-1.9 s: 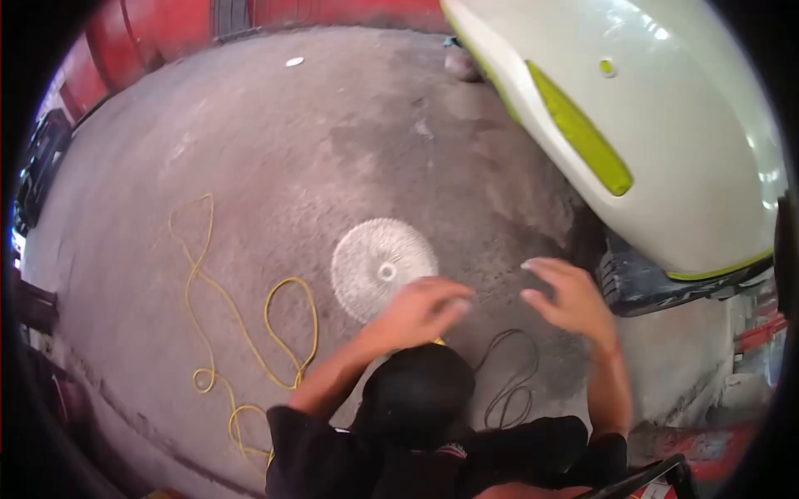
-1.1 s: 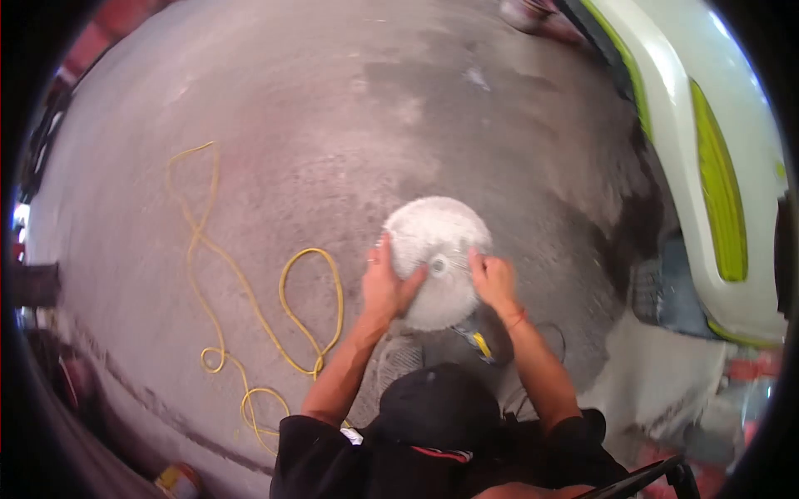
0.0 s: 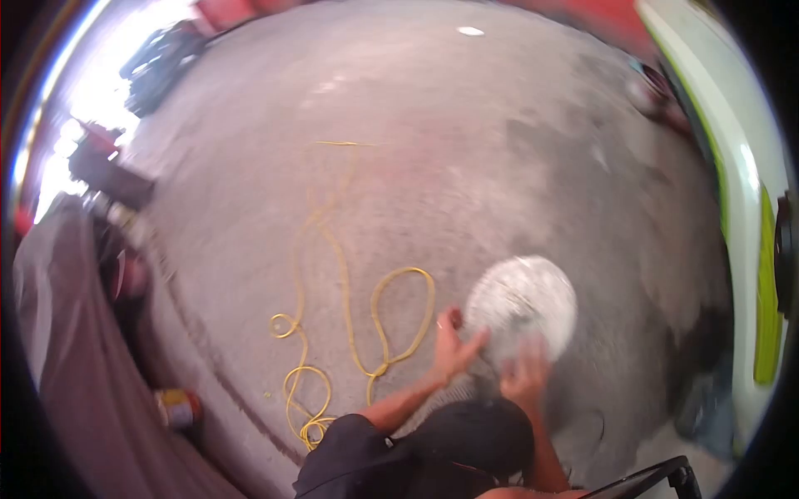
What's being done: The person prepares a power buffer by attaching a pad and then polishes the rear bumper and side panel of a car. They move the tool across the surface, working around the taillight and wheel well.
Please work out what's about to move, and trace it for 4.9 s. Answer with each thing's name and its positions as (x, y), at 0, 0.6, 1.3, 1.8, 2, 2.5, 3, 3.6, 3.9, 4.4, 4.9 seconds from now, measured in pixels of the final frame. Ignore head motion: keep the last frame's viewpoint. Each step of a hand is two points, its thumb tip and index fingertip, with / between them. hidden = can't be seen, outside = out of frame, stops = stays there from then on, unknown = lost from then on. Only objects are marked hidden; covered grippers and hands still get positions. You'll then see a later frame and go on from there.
white wool buffing pad: (521, 312) (536, 311) (533, 306) (533, 307) (532, 309) (529, 312) (600, 341) (628, 358) hidden hidden hidden
gray power buffer with black loop handle: (527, 391) (527, 391) (527, 391) (527, 391) (527, 391) (529, 368) (530, 342) (571, 338) (656, 422) hidden hidden
left hand: (486, 331)/(461, 307) (505, 306)/(490, 287) (506, 316)/(490, 295) (505, 314)/(492, 296) (502, 314)/(488, 297) (500, 306)/(492, 280) (512, 340)/(518, 310) (601, 341)/(591, 327) (675, 479)/(687, 446) unknown
right hand: (508, 363)/(525, 343) (555, 340)/(534, 351) (563, 312)/(571, 308) (562, 314)/(569, 323) (569, 333)/(575, 339) (502, 358)/(521, 338) (526, 382)/(516, 371) (556, 423)/(540, 406) outside/(614, 485) unknown

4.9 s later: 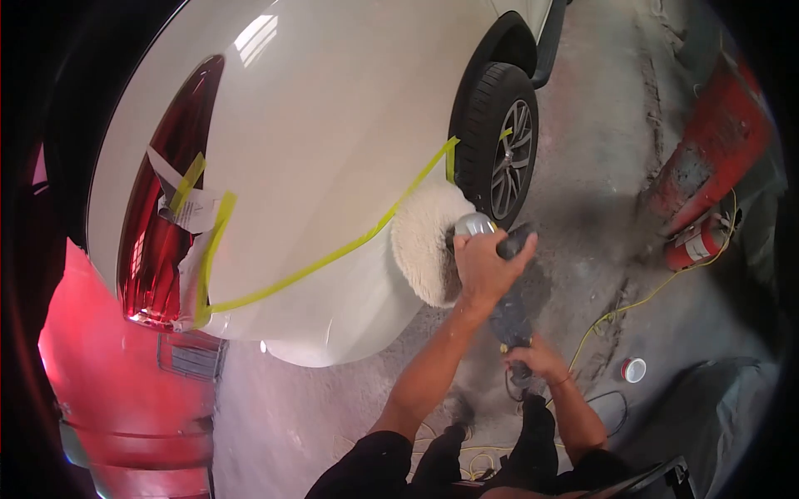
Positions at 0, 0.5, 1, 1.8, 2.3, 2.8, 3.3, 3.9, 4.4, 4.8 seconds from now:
white wool buffing pad: (431, 243) (393, 337) (409, 298) (387, 315) (436, 228) (424, 250) (420, 243) (419, 249) (408, 269) (381, 307)
gray power buffer with black loop handle: (497, 274) (443, 360) (460, 321) (459, 322) (506, 248) (500, 262) (500, 261) (496, 262) (483, 269) (453, 309)
left hand: (536, 246)/(511, 255) (467, 364)/(448, 370) (480, 328)/(461, 334) (485, 328)/(480, 311) (545, 240)/(534, 230) (538, 251)/(526, 240) (538, 249)/(526, 237) (533, 253)/(524, 241) (515, 270)/(506, 250) (484, 318)/(473, 301)
right hand: (506, 360)/(508, 354) (448, 442)/(451, 430) (471, 397)/(475, 383) (463, 409)/(461, 393) (483, 358)/(477, 344) (491, 365)/(482, 352) (485, 366)/(475, 350) (491, 356)/(483, 341) (505, 352)/(502, 337) (487, 375)/(485, 360)

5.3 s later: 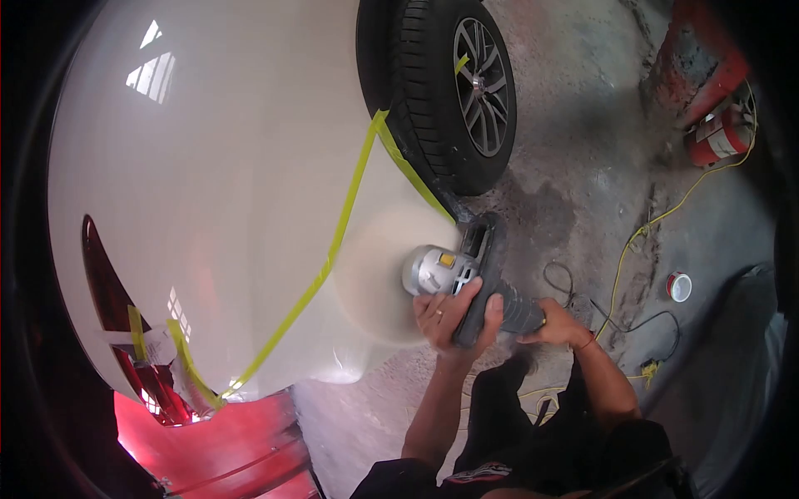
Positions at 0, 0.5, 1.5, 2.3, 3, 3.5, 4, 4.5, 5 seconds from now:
white wool buffing pad: (395, 274) (384, 341) (384, 300) (363, 215) (364, 253) (376, 269) (386, 277) (345, 355) (339, 348)
gray power buffer with black loop handle: (469, 284) (452, 349) (465, 305) (462, 232) (455, 265) (461, 280) (460, 293) (425, 367) (421, 368)
left hand: (491, 299)/(474, 284) (476, 360)/(459, 344) (497, 311)/(481, 284) (527, 209)/(512, 186) (517, 254)/(505, 226) (513, 268)/(503, 246) (489, 309)/(475, 284) (449, 388)/(431, 371) (443, 399)/(425, 381)
right hand: (520, 342)/(520, 322) (514, 393)/(509, 371) (500, 381)/(500, 364) (484, 357)/(474, 333) (484, 372)/(478, 348) (486, 381)/(482, 362) (496, 380)/(494, 361) (477, 403)/(469, 381) (475, 394)/(466, 369)

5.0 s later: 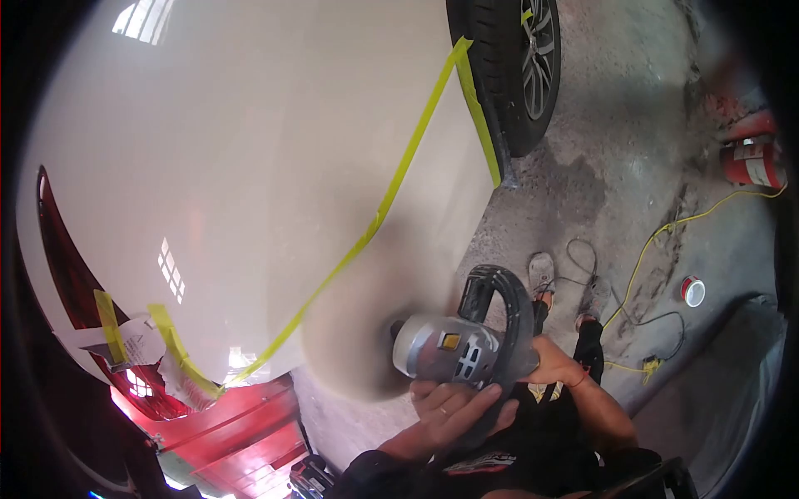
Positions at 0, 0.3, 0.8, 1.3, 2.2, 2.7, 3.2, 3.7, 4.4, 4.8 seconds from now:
white wool buffing pad: (371, 324) (400, 283) (402, 335) (431, 288) (427, 280) (436, 290) (438, 294) (437, 295) (435, 300) (424, 326)
gray power buffer with black loop handle: (468, 353) (493, 321) (483, 352) (514, 311) (514, 305) (518, 304) (520, 303) (523, 307) (509, 329) (484, 371)
left hand: (506, 398)/(499, 383) (530, 363)/(527, 342) (521, 379)/(511, 361) (552, 339)/(542, 316) (554, 339)/(544, 316) (561, 331)/(549, 307) (562, 325)/(549, 302) (565, 322)/(556, 296) (525, 361)/(520, 345) (485, 413)/(482, 404)
right hand: (514, 380)/(506, 352) (516, 367)/(513, 341) (535, 388)/(529, 365) (566, 355)/(560, 329) (567, 344)/(560, 314) (573, 342)/(567, 315) (570, 351)/(565, 327) (562, 357)/(559, 332) (531, 374)/(532, 354) (493, 400)/(494, 378)

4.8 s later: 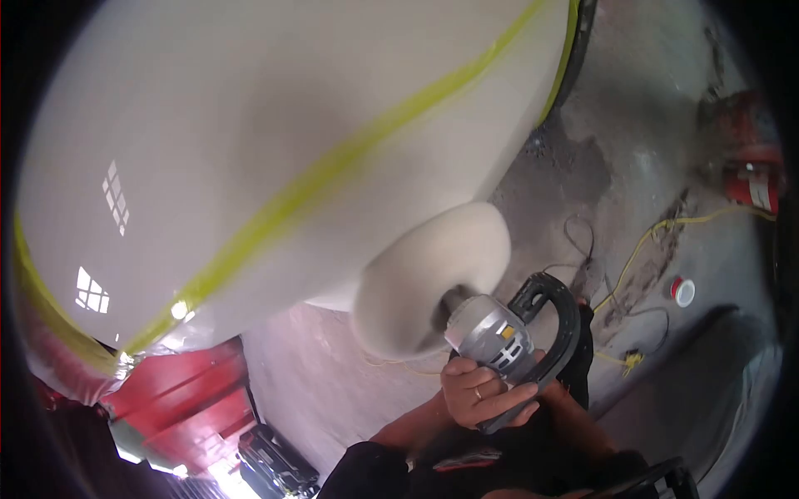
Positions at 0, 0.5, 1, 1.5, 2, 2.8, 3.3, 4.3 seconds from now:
white wool buffing pad: (428, 279) (385, 287) (369, 293) (300, 344) (452, 194) (307, 316) (467, 174) (435, 230)
gray power buffer with black loop handle: (503, 343) (491, 328) (488, 337) (426, 389) (557, 245) (441, 377) (564, 232) (526, 286)
left hand: (527, 397)/(533, 384) (525, 411)/(531, 404) (538, 423)/(544, 417) (477, 488)/(466, 493) (631, 316)/(643, 288) (504, 466)/(492, 469) (636, 294)/(637, 272) (562, 358)/(569, 342)
right hand: (498, 381)/(498, 354) (490, 371)/(487, 357) (515, 381)/(511, 344) (486, 384)/(481, 349) (533, 341)/(537, 315) (477, 385)/(474, 355) (511, 336)/(518, 309) (488, 373)/(487, 352)

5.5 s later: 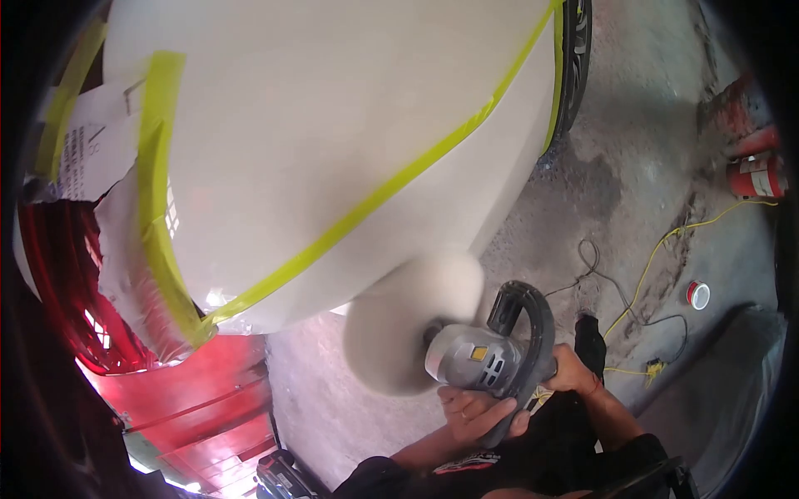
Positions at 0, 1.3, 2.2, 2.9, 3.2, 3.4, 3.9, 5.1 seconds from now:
white wool buffing pad: (409, 322) (365, 313) (484, 221) (450, 248) (520, 180) (481, 219) (447, 307) (346, 324)
gray power buffer with black loop handle: (489, 362) (477, 365) (574, 258) (553, 285) (589, 227) (569, 261) (512, 351) (375, 363)
left hand: (524, 407)/(515, 399) (519, 441)/(510, 443) (642, 300)/(641, 281) (612, 335)/(616, 313) (652, 251)/(651, 232) (630, 298)/(631, 279) (512, 409)/(509, 396) (331, 395)/(350, 387)
right hand: (535, 381)/(532, 357) (527, 364)/(517, 334) (536, 369)/(540, 349) (544, 362)/(542, 336) (541, 344)/(546, 328) (536, 354)/(537, 337) (515, 397)/(519, 374) (437, 387)/(441, 371)

